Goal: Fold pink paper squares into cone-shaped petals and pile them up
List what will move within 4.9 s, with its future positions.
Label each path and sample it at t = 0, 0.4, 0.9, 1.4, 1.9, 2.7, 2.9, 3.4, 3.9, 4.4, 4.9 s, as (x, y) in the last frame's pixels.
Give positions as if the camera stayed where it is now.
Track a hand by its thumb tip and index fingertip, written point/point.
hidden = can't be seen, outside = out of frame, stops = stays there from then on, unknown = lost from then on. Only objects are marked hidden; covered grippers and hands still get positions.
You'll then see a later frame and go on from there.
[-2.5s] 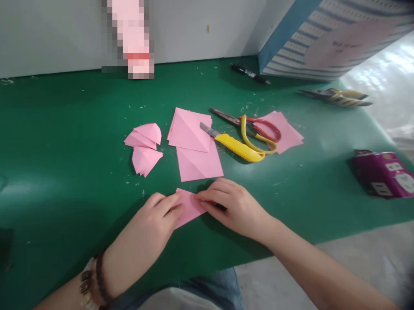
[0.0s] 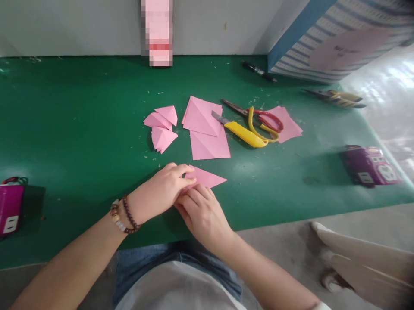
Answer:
pink paper square: (200, 179) (200, 179) (198, 181) (197, 182) (192, 184) (199, 185) (194, 187) (198, 195) (193, 189) (190, 188) (193, 187)
left hand: (187, 183)/(197, 184) (187, 185)/(197, 185) (176, 186)/(196, 183) (186, 191)/(198, 181) (184, 183)/(187, 161) (178, 180)/(187, 189) (178, 184)/(183, 189) (170, 195)/(181, 199) (181, 213)/(187, 199) (178, 201)/(191, 187) (180, 196)/(190, 180)
right hand: (178, 200)/(177, 206) (180, 203)/(180, 209) (216, 199)/(210, 199) (227, 180)/(228, 173) (214, 185)/(216, 183) (212, 213)/(216, 183) (219, 207)/(209, 198) (215, 198)/(204, 191) (203, 197)/(199, 194) (201, 182)/(196, 183) (204, 178)/(197, 180)

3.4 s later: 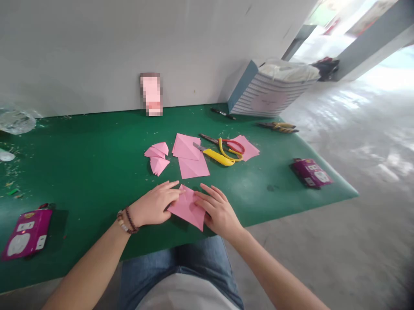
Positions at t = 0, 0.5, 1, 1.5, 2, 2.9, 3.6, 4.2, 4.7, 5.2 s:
pink paper square: (188, 207) (183, 202) (182, 202) (184, 201) (184, 200) (187, 200) (187, 199) stops
left hand: (167, 208)/(175, 211) (176, 221)/(179, 210) (173, 214)/(182, 201) (175, 209)/(182, 196) (173, 206)/(182, 191) (175, 203)/(183, 191) (180, 204)/(184, 191) stops
right hand: (202, 208)/(192, 203) (191, 207)/(189, 206) (190, 196)/(187, 198) (191, 193)/(187, 195) (190, 192)/(187, 194) unknown

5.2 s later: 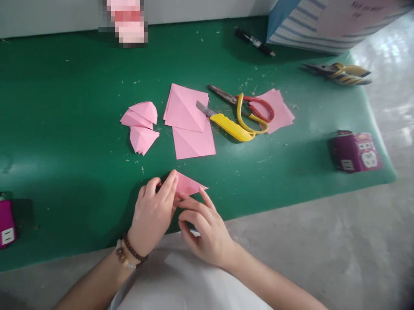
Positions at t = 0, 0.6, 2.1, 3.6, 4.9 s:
left hand: (172, 192)/(176, 176) (175, 193)/(177, 175) (162, 190)/(181, 179) (169, 195)/(181, 178) (164, 196)/(163, 201)
right hand: (186, 218)/(178, 219) (186, 220)/(185, 220) (181, 195)/(180, 193) (184, 179)/(183, 177) (181, 188)/(181, 167)

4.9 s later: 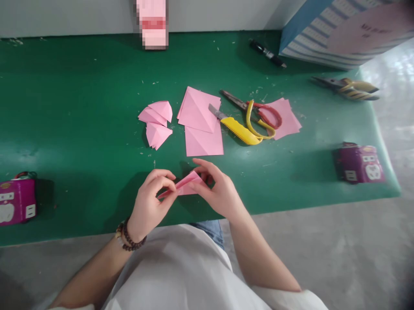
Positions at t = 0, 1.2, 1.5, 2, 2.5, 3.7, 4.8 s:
pink paper square: (188, 184) (190, 188) (190, 188) (192, 189) (189, 189) (191, 177) (191, 176)
left hand: (174, 187)/(174, 191) (179, 184)/(181, 192) (173, 183)/(180, 197) (170, 184)/(171, 188) (177, 193)/(174, 187) (177, 185)/(187, 182) (176, 179)/(187, 179)
right hand: (190, 181)/(191, 163) (200, 177)/(200, 177) (201, 178)/(200, 180) (200, 177)/(199, 180) (194, 175)/(193, 177) (194, 166)/(191, 160) (176, 189)/(177, 196)

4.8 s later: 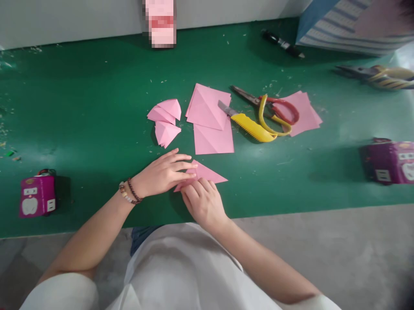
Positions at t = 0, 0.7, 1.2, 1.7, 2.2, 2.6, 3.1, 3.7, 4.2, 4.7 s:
pink paper square: (200, 174) (198, 175) (195, 176) (203, 180) (194, 193) (196, 179) (197, 173) stops
left hand: (185, 177)/(196, 177) (182, 175)/(196, 178) (194, 186)/(197, 158) (186, 184)/(199, 184) (180, 195)/(193, 198) (186, 191)/(190, 190) (185, 172)/(189, 169) (181, 173)/(192, 170) (185, 180)/(197, 174) (184, 181)/(196, 174)
right hand: (185, 187)/(186, 194) (196, 185)/(195, 188) (213, 179)/(215, 177) (216, 194)/(214, 194) (215, 195)/(206, 193) (207, 194)/(207, 189) (208, 166)/(209, 168) (206, 163)/(207, 166) (207, 162)/(208, 163) (212, 163)/(211, 158)

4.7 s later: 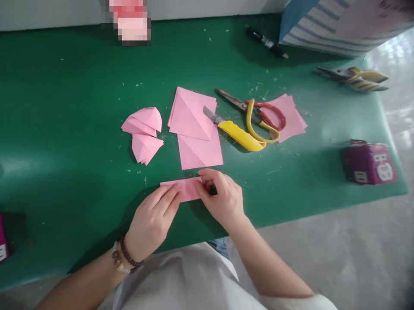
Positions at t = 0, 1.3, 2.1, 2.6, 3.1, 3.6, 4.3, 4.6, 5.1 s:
left hand: (170, 204)/(184, 194) (169, 207)/(182, 194) (170, 201)/(185, 190) (175, 201)/(184, 191) (175, 200)/(184, 191) (172, 199)/(185, 191) (175, 195)/(187, 193) (173, 195)/(186, 193) (174, 199)/(186, 194)
right hand: (200, 179)/(199, 174) (200, 179)/(197, 175) (203, 179)/(199, 169) (188, 245)/(188, 243) (191, 236)/(196, 230) (217, 212)/(218, 211) (174, 199)/(175, 206) (162, 208)/(163, 211) (187, 223)/(181, 214)

